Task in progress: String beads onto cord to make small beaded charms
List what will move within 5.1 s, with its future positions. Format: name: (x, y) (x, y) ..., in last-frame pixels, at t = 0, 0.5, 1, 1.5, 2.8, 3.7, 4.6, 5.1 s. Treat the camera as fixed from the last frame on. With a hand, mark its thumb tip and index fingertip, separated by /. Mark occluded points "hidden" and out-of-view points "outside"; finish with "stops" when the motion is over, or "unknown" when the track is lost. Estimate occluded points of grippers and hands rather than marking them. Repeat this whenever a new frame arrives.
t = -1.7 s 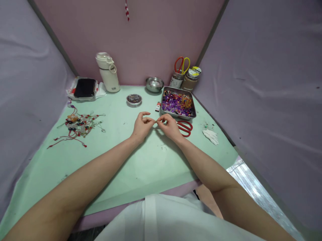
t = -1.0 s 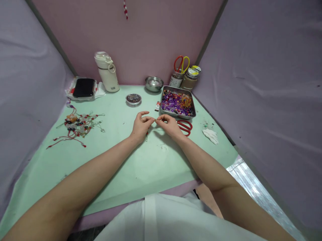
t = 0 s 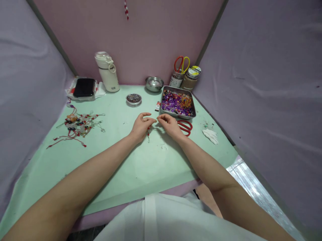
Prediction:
left hand: (155, 121)/(151, 115) (155, 120)/(151, 114) (156, 120)/(151, 115) (155, 120)/(152, 115) (156, 121)/(156, 117) (157, 123)/(156, 123) stops

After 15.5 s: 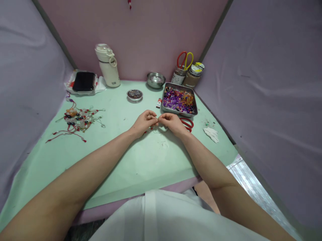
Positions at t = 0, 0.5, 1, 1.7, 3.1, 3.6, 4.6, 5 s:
left hand: (158, 120)/(156, 116) (158, 119)/(155, 114) (157, 117)/(156, 114) (159, 120)/(159, 120) (156, 118)/(157, 119) (157, 118)/(157, 119) (147, 106)/(150, 104) (150, 112)/(146, 110)

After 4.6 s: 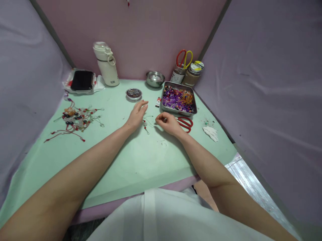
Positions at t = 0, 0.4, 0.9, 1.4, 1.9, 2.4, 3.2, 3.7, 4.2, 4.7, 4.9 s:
green cord with beads: (147, 123) (147, 126) (150, 118) (141, 117) (136, 118) (148, 118) (148, 115) stops
left hand: (146, 105)/(149, 103) (149, 111)/(145, 109) (149, 121)/(148, 115) (159, 121)/(159, 114) (156, 118)/(156, 119) (153, 117)/(155, 119) (153, 115)/(154, 117) (153, 115)/(153, 118) stops
right hand: (157, 120)/(156, 121) (156, 123)/(156, 125) (166, 114)/(164, 116) (162, 117)/(159, 118) (160, 117)/(160, 119) (178, 103)/(177, 104) (170, 103)/(169, 104) (173, 104)/(171, 104) (174, 104)/(172, 106) stops

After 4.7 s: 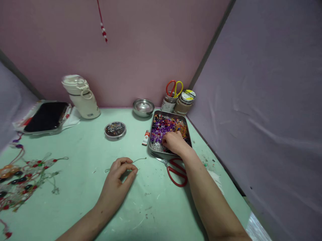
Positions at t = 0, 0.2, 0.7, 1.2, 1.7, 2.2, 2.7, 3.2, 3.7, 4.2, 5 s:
left hand: (135, 169)/(136, 171) (135, 169)/(136, 172) (134, 169)/(135, 171) (135, 168)/(136, 170) (136, 169)/(138, 170) (136, 169)/(139, 170) (137, 170)/(140, 172) (138, 170)/(140, 172) stops
right hand: (166, 142)/(165, 146) (166, 142)/(165, 145) (170, 141)/(166, 140) (143, 168)/(144, 166) (143, 169)/(144, 168) (143, 170)/(144, 166) (142, 171)/(144, 169) (142, 171)/(143, 169) (141, 172)/(143, 169) (141, 171)/(145, 164) (142, 172)/(146, 162)

